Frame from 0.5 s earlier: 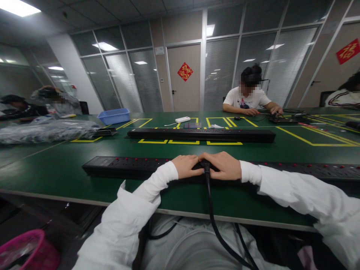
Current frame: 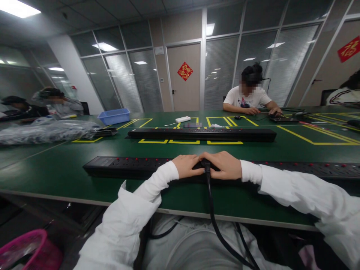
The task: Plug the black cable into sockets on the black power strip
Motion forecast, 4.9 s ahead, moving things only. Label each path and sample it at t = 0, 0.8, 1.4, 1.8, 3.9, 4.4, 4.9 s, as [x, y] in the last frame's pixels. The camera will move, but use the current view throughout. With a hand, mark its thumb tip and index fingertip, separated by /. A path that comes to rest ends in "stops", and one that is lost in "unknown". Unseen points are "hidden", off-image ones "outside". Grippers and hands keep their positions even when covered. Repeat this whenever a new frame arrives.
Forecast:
black power cable with plug: [210, 194] [210, 194] [210, 194] [209, 194] [204, 186] stops
right hand: [209, 170]/[201, 161] [209, 171]/[201, 162] [209, 171]/[201, 162] [210, 171]/[201, 162] [205, 179]/[200, 161] stops

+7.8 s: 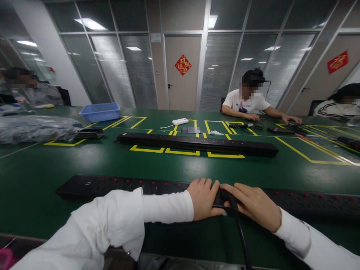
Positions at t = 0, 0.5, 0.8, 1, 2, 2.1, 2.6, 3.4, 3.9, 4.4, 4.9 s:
black power cable with plug: [240, 224] [231, 220] [229, 219] [228, 221] [223, 219] [223, 219] [224, 221] [224, 223] stops
left hand: [229, 213]/[219, 182] [223, 211]/[217, 181] [221, 210]/[213, 187] [225, 206]/[213, 186] [220, 203]/[208, 186] [220, 203]/[207, 186] [223, 204]/[211, 184] [221, 203]/[214, 183] [220, 203]/[215, 184] [221, 202]/[215, 183] [222, 202]/[214, 182]
right hand: [230, 201]/[222, 185] [224, 202]/[217, 189] [222, 199]/[217, 189] [220, 198]/[216, 185] [218, 197]/[214, 183] stops

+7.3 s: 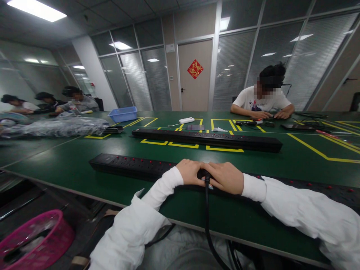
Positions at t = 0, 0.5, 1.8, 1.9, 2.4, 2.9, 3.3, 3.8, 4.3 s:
right hand: [205, 178]/[202, 169] [206, 179]/[202, 169] [209, 175]/[205, 168] [209, 175]/[205, 168] [211, 174]/[203, 163] [211, 175]/[202, 165] [210, 175]/[202, 165] [211, 174]/[204, 162] [208, 171]/[211, 168]

